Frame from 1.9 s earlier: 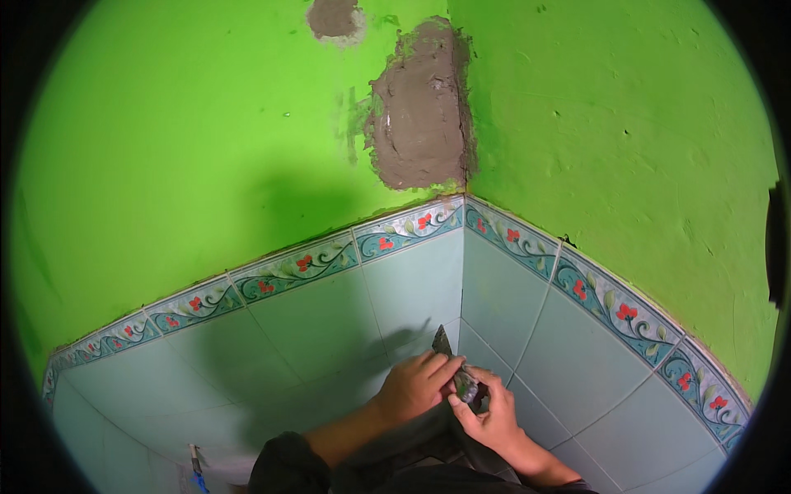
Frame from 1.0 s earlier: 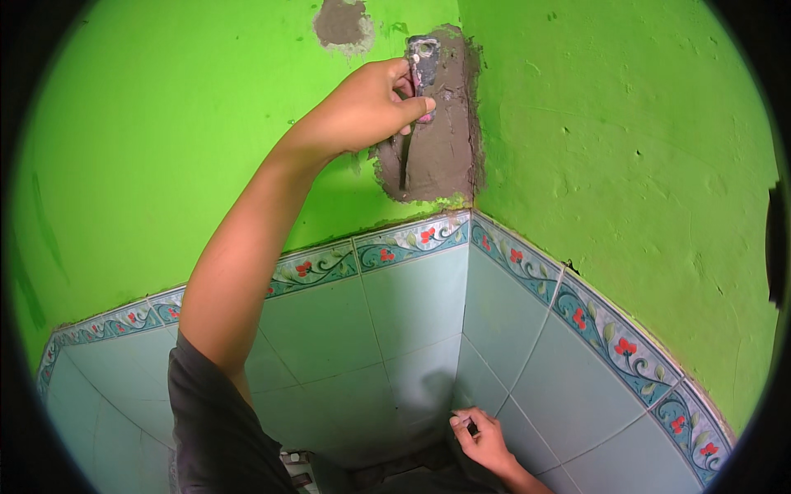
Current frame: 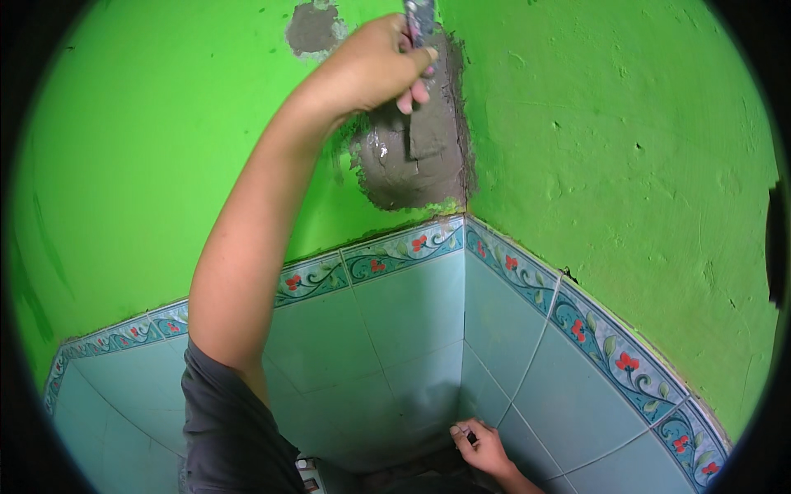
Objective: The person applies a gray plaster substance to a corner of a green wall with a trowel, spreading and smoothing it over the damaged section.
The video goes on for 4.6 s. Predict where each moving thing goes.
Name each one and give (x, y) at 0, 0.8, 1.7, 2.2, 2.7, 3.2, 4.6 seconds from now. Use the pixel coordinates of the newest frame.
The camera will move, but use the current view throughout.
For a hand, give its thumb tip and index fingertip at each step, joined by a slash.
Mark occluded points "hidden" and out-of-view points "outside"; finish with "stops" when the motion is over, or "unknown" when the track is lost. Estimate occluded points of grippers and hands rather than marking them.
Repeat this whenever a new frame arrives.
putty knife trowel with gray and pink handle: (424, 77) (414, 53) (409, 30) outside (414, 98) (405, 61) (450, 114)
left hand: (435, 56)/(418, 56) (422, 35)/(410, 33) (408, 6)/(404, 5) outside (426, 79)/(414, 79) (416, 45)/(403, 44) (462, 98)/(447, 96)
right hand: (455, 429)/(459, 428) (457, 432)/(461, 432) (448, 444)/(451, 440) (453, 446)/(449, 440) (447, 450)/(443, 444) stops

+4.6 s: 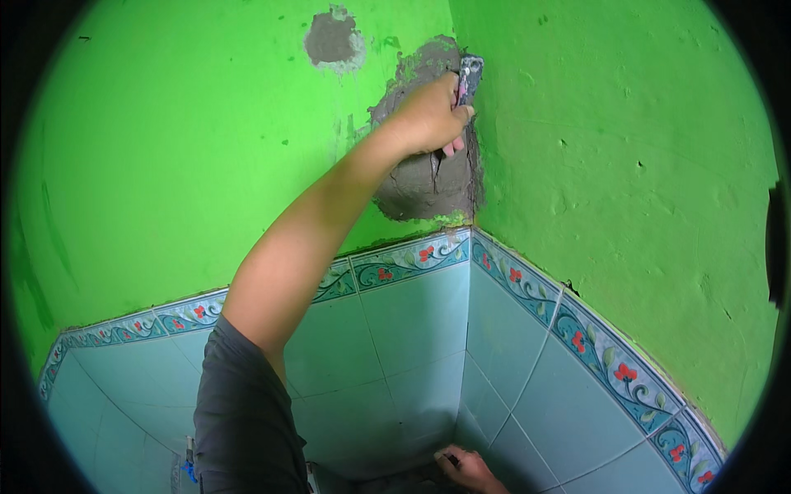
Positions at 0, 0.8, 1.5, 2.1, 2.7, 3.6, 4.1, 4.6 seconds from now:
putty knife trowel with gray and pink handle: (461, 128) (448, 64) (421, 27) (447, 77) (460, 108) (426, 23) (442, 139) (437, 86)
left hand: (474, 113)/(459, 111) (463, 48)/(446, 44) (424, 7)/(421, 8) (460, 56)/(445, 55) (472, 92)/(457, 89) outside (456, 132)/(443, 124) (449, 75)/(433, 70)

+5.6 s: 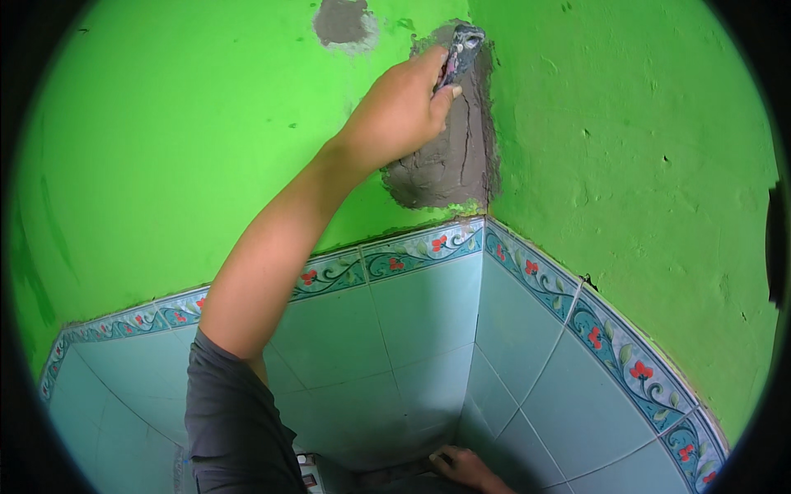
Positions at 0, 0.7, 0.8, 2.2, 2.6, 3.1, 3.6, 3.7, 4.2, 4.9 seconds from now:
putty knife trowel with gray and pink handle: (444, 94) (444, 57) (442, 55) (417, 17) (436, 91) (428, 89) (428, 48) (425, 39) (416, 10) (472, 123)
left hand: (456, 93)/(443, 67) (456, 37)/(444, 24) (452, 32)/(441, 20) outside (455, 73)/(436, 73) (440, 77)/(428, 71) (448, 27)/(435, 28) (432, 18)/(427, 18) outside (484, 113)/(470, 104)

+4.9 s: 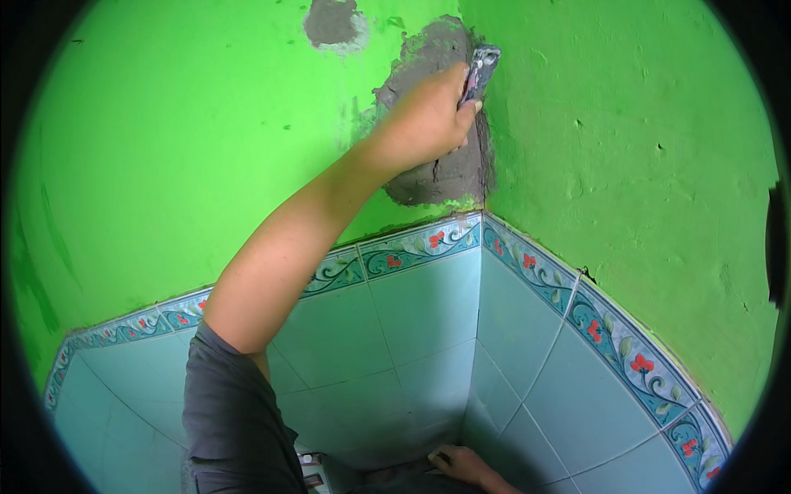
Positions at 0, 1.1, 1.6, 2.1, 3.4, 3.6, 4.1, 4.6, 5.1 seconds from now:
putty knife trowel with gray and pink handle: (466, 117) (430, 17) (468, 25) (473, 113) (442, 8) outside (439, 86) (421, 9) (456, 98)
left hand: (477, 107)/(463, 99) outside outside (483, 102)/(466, 99) outside outside (452, 70)/(435, 69) outside (468, 81)/(453, 82)
right hand: (430, 459)/(435, 454) (445, 452)/(442, 447) (438, 456)/(441, 450) (434, 458)/(438, 453) (450, 453)/(447, 446) (446, 454)/(443, 448) (432, 460)/(436, 453) stops

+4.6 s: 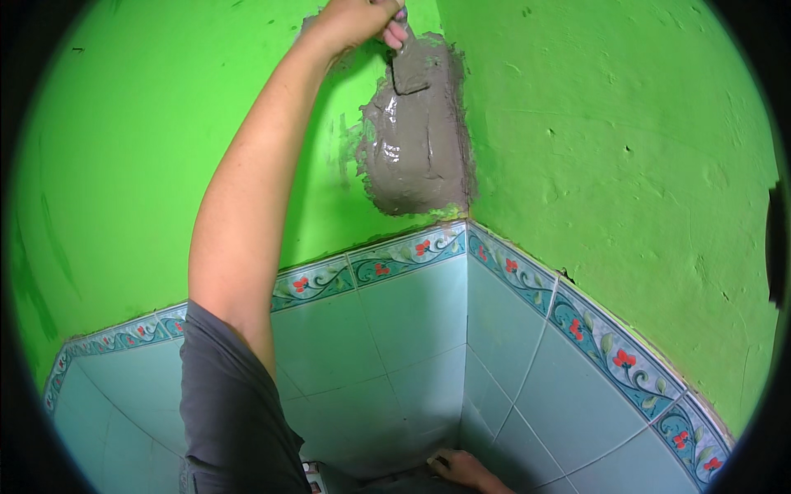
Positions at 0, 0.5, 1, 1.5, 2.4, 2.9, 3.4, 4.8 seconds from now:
putty knife trowel with gray and pink handle: (403, 27) (437, 112) (440, 56) (433, 85) (449, 94) (430, 35) (412, 102) (432, 42)
left hand: outside/(400, 4) (448, 96)/(434, 97) (445, 37)/(431, 34) (444, 68)/(431, 64) (460, 78)/(446, 75) (435, 6)/(429, 7) (424, 85)/(408, 85) (461, 24)/(447, 14)
right hand: (429, 463)/(433, 459) (427, 465)/(431, 459) (430, 464)/(435, 458) (432, 464)/(436, 458) (430, 465)/(434, 461) (439, 462)/(439, 458) (430, 465)/(434, 460) (448, 431)/(442, 430)

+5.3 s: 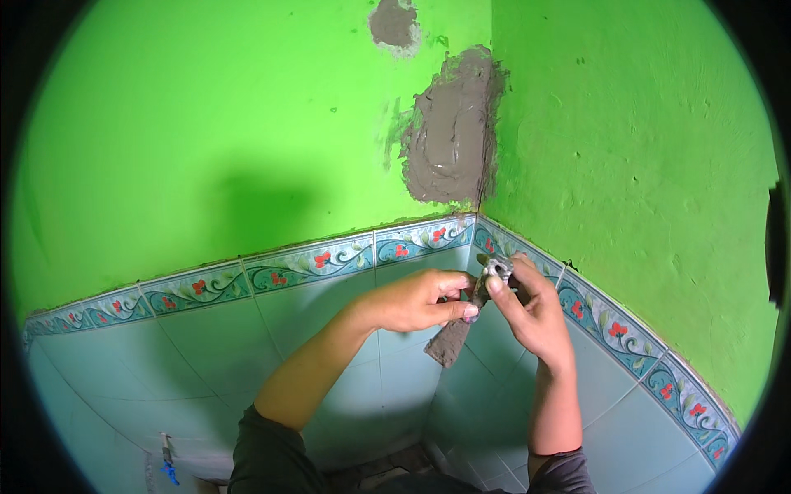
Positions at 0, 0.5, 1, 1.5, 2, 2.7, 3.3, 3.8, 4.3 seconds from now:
putty knife trowel with gray and pink handle: (473, 306) (476, 280) (519, 179) (510, 162) (483, 123) (489, 53) (486, 30) (508, 32) (475, 106)
left hand: (470, 315)/(476, 303) (420, 265)/(419, 241) (266, 324)/(273, 323) (231, 310)/(233, 303) (233, 312)/(234, 305) (237, 319)/(235, 312) stops
right hand: (493, 283)/(496, 277) (490, 213)/(495, 213) (529, 118)/(546, 131) (515, 110)/(534, 123) (493, 80)/(512, 93) (493, 20)/(514, 35) outside/(503, 0) outside (493, 62)/(507, 80)

